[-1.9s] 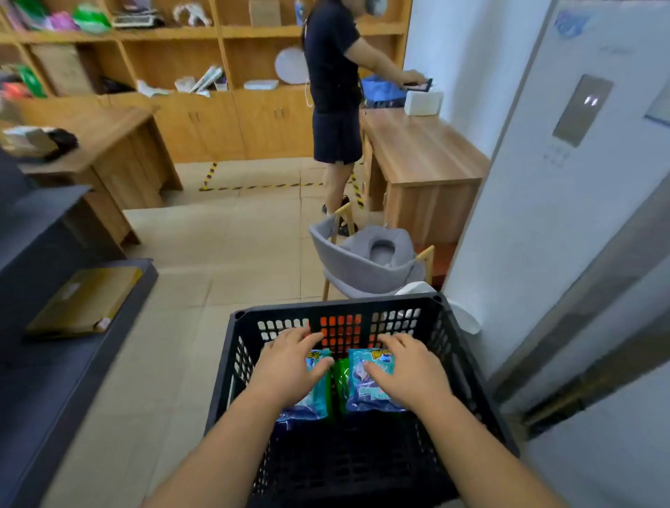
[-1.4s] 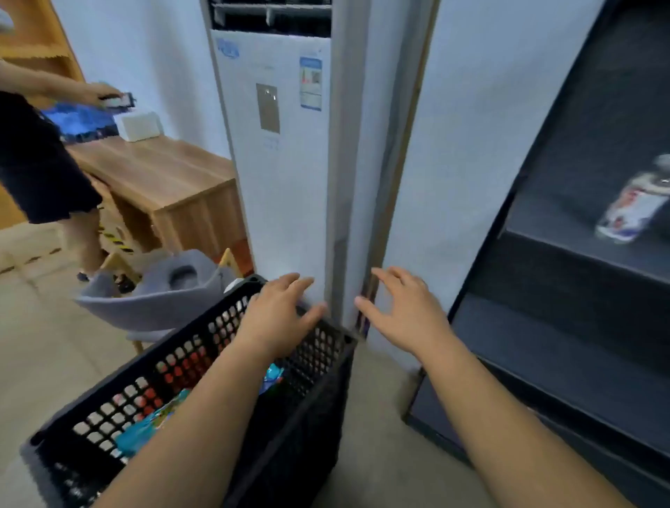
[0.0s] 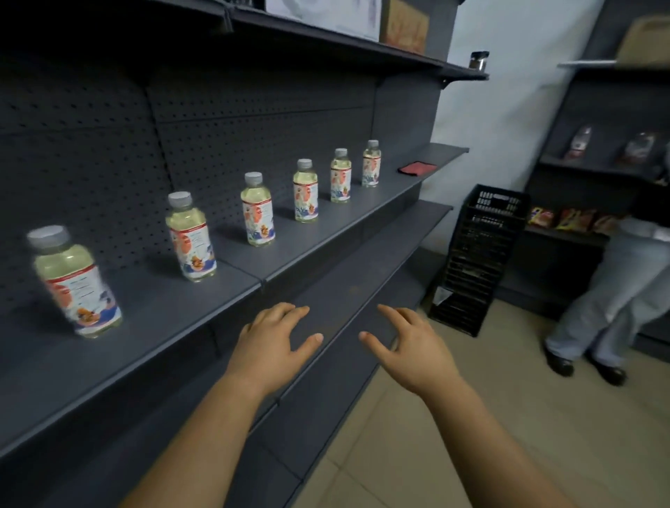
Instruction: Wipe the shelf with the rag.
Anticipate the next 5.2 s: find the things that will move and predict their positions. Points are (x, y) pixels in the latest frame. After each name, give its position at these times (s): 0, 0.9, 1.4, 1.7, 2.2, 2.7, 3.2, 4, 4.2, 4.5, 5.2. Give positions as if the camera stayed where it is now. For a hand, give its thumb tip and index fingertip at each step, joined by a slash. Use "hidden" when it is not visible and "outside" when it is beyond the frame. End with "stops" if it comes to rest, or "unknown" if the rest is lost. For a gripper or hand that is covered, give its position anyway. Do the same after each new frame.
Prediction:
red rag with black trim: (418, 169) (418, 169) (418, 169) (418, 169) (418, 169) (418, 169) (416, 167) (420, 165) (424, 163) (434, 162) (437, 199)
left hand: (320, 333)/(308, 304) (448, 208)/(438, 198) (451, 169)/(442, 162) (452, 163)/(443, 158) (433, 155)/(422, 151) (418, 161)/(409, 158) (418, 168)/(407, 167) (417, 163)/(413, 164) (420, 161)/(416, 163) (432, 160)/(428, 165) (433, 197)/(431, 199)
right hand: (362, 331)/(379, 301) (472, 207)/(478, 199) (465, 170)/(470, 164) (464, 165)/(467, 159) (441, 154)/(439, 150) (420, 160)/(415, 156) (421, 165)/(413, 162) (424, 160)/(418, 162) (428, 159)/(422, 159) (437, 157)/(431, 158) (436, 192)/(433, 195)

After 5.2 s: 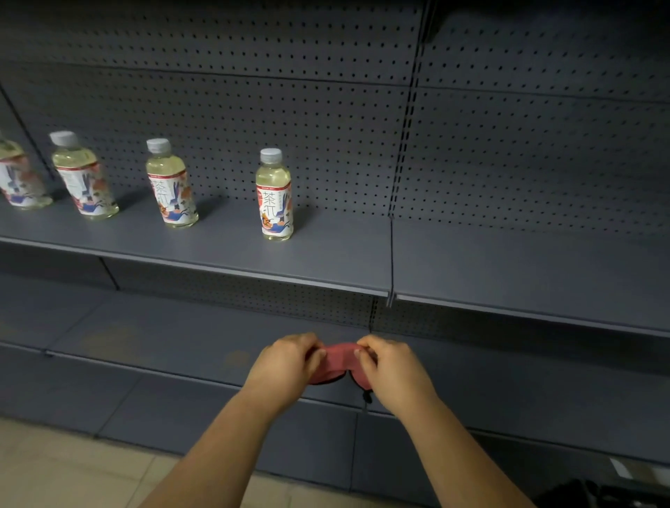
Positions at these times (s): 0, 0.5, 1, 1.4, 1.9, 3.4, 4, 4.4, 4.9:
red rag with black trim: (339, 361) (309, 363) (313, 362) (315, 369) (315, 370) (329, 377) (291, 368) (332, 361) (293, 346)
left hand: (321, 347)/(320, 348) (295, 348)/(295, 353) (302, 364)/(301, 351) (310, 367)/(311, 353) (310, 374)/(310, 355) (327, 377)/(328, 361) (285, 368)/(285, 354) (329, 364)/(329, 347) (289, 348)/(290, 331)
right hand: (358, 348)/(354, 346) (323, 351)/(321, 349) (324, 368)/(329, 359) (319, 370)/(325, 357) (316, 373)/(325, 359) (334, 381)/(342, 367) (294, 368)/(301, 355) (337, 361)/(345, 350) (297, 347)/(305, 335)

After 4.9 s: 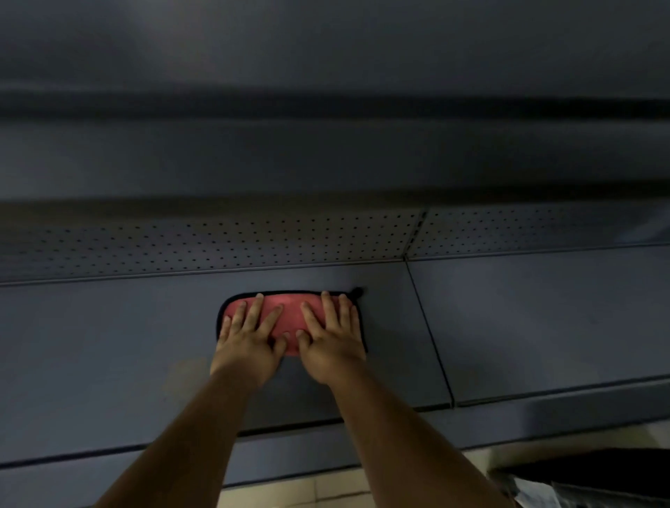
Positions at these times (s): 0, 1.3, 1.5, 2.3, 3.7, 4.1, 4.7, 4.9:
red rag with black trim: (290, 324) (180, 389) (227, 389) (157, 369) (61, 352) (109, 369) outside outside
left hand: (286, 332)/(276, 299) (172, 414)/(168, 363) (225, 404)/(218, 355) (139, 395)/(149, 342) (42, 368)/(56, 326) (103, 380)/(106, 340) outside outside
right hand: (300, 327)/(305, 299) (184, 402)/(202, 356) (236, 401)/(251, 353) (163, 377)/(186, 335) (61, 362)/(95, 321) (100, 385)/(150, 336) outside/(6, 381) outside

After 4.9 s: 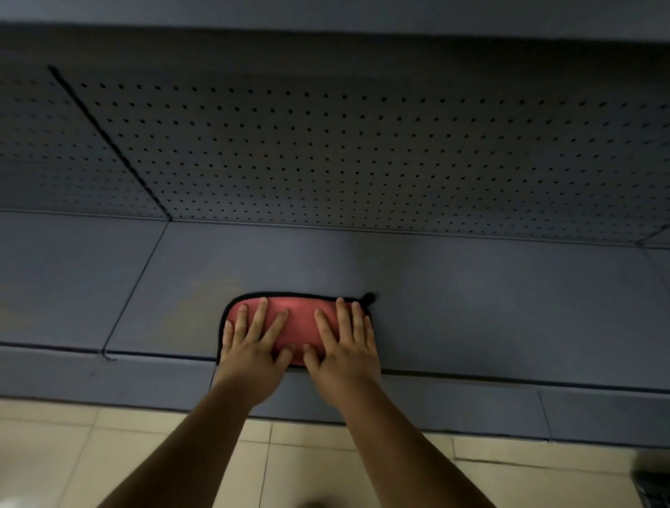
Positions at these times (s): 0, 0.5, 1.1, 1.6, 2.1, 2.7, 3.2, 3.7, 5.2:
red rag with black trim: (297, 330) (346, 328) (186, 314) (284, 294) (186, 268) (337, 278) (233, 323) (324, 327) (208, 270)
left hand: (291, 346)/(283, 304) (342, 340)/(332, 299) (177, 322)/(178, 282) (280, 299)/(279, 267) (179, 279)/(172, 249) (330, 287)/(326, 257) (224, 340)/(221, 301) (321, 339)/(314, 301) (200, 282)/(198, 250)
right hand: (307, 346)/(318, 303) (353, 349)/(369, 324) (192, 318)/(219, 289) (284, 302)/(310, 283) (185, 276)/(201, 249) (342, 286)/(358, 258) (236, 351)/(252, 323) (334, 342)/(352, 316) (213, 275)/(233, 247)

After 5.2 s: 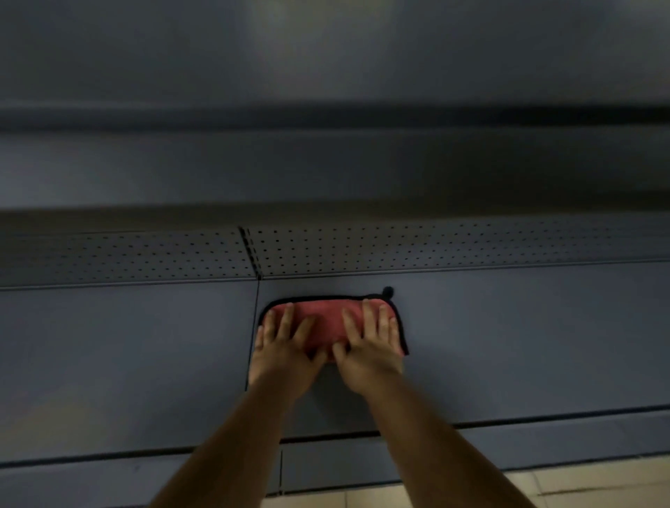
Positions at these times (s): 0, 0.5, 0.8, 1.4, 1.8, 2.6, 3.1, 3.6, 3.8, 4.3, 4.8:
red rag with black trim: (329, 329) (200, 373) (279, 399) (147, 409) (230, 401) (39, 395) (165, 381) (152, 337) (76, 340) (177, 314) (144, 331)
left hand: (327, 345)/(311, 309) (185, 399)/(185, 348) (274, 412)/(265, 365) (122, 438)/(134, 386) (231, 418)/(218, 368) outside/(32, 368) (161, 392)/(161, 351) (142, 351)/(141, 316) (67, 356)/(67, 321) (168, 326)/(169, 294) (130, 346)/(133, 314)
right hand: (337, 335)/(348, 301) (206, 383)/(229, 340) (282, 411)/(309, 362) (147, 423)/(178, 375) (233, 418)/(265, 365) (30, 419)/(82, 384) (161, 399)/(206, 352) (155, 343)/(183, 307) (76, 353)/(107, 313) (180, 323)/(210, 291) (146, 343)/(172, 305)

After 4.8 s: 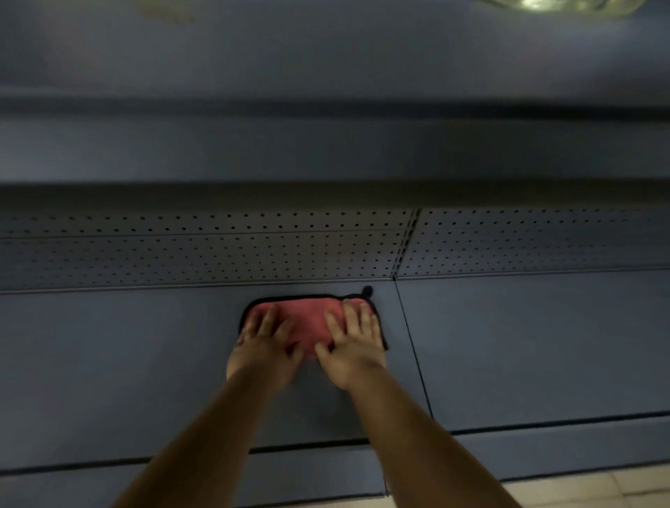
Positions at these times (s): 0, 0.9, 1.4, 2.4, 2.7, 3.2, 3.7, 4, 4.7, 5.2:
red rag with black trim: (310, 327) (302, 401) (95, 414) (226, 404) (81, 415) (101, 401) (106, 354) (164, 336) (266, 312) (147, 352)
left hand: (303, 342)/(293, 311) (291, 420)/(284, 376) (59, 447)/(80, 390) (219, 426)/(212, 378) (54, 441)/(66, 401) (81, 429)/(106, 386) (103, 374)/(99, 333) (160, 352)/(156, 316) (259, 326)/(252, 292) (140, 368)/(129, 333)
right hand: (318, 338)/(329, 303) (308, 413)/(330, 374) (95, 442)/(138, 412) (228, 420)/(262, 375) (76, 446)/(121, 408) (104, 414)/(153, 362) (111, 364)/(141, 326) (174, 343)/(200, 309) (276, 317)/(295, 289) (162, 363)/(181, 327)

